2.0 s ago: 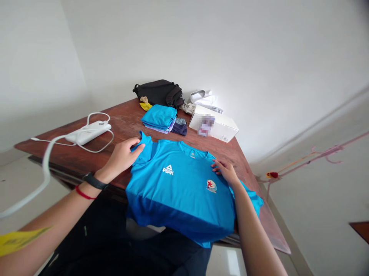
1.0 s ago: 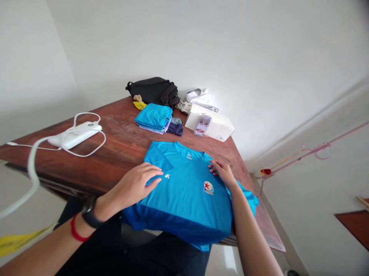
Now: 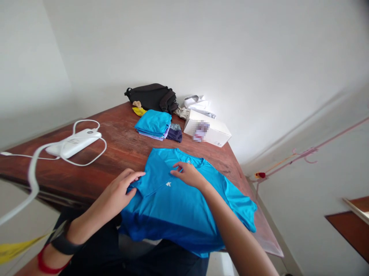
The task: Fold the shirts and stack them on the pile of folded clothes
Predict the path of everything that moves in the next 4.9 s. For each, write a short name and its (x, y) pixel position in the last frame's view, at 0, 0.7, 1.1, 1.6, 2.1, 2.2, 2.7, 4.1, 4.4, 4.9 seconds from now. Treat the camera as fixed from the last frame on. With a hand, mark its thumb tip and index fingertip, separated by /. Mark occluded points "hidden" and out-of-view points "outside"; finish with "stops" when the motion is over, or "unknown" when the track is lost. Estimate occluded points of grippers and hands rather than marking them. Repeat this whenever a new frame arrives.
left hand: (134, 185)/(145, 174) (134, 185)/(144, 183) (132, 189)/(143, 184) (132, 199)/(137, 195) (155, 155)/(154, 150) (158, 154)/(157, 150) (158, 151)/(157, 147) (158, 197)/(170, 180) (169, 188)/(178, 172) (168, 191)/(177, 174)
right hand: (171, 172)/(172, 169) (173, 168)/(176, 166) (174, 170)/(179, 165) (173, 176)/(176, 169) (171, 176)/(177, 175) stops

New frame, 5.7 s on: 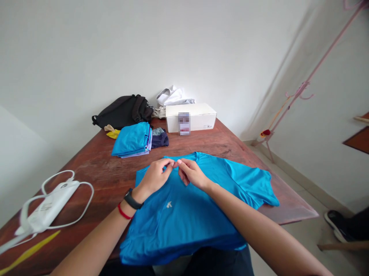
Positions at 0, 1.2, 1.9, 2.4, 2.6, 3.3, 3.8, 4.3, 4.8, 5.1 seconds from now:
left hand: (174, 164)/(177, 167) (170, 171)/(172, 176) (171, 171)/(172, 177) (172, 172)/(174, 177) (172, 173)/(174, 177) (174, 175)/(177, 178) (177, 180)/(179, 183) (176, 179)/(178, 182) (174, 176)/(177, 179) (174, 175)/(176, 177)
right hand: (177, 160)/(174, 168) (173, 166)/(175, 174) (173, 167)/(175, 176) (173, 166)/(175, 176) (172, 167)/(175, 176) (216, 170)/(213, 169) (260, 175)/(265, 172) (260, 170)/(260, 165) (257, 167)/(256, 165) (260, 171)/(265, 170)

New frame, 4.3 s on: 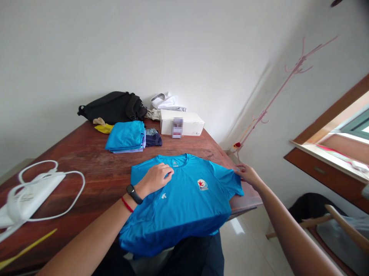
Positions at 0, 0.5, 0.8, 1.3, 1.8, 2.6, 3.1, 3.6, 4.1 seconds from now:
left hand: (172, 173)/(173, 176) (171, 171)/(172, 174) (170, 170)/(172, 172) (172, 173)/(174, 175) (185, 165)/(188, 168) (207, 174)/(203, 167) (215, 165)/(213, 162) (212, 160)/(209, 158) (212, 172)/(215, 163)
right hand: (234, 171)/(234, 167) (232, 167)/(232, 166) (234, 171)/(237, 171) (230, 172)/(233, 169) (212, 165)/(209, 165) (213, 201)/(211, 195) (213, 197)/(209, 197) (214, 197)/(211, 197) (217, 199)/(212, 197)

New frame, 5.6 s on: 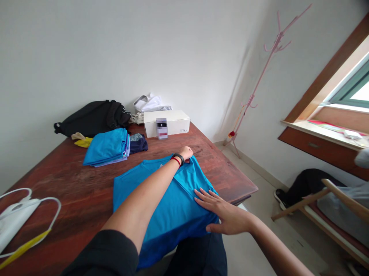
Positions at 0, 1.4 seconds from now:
right hand: (208, 236)/(193, 199) (198, 175)/(192, 167)

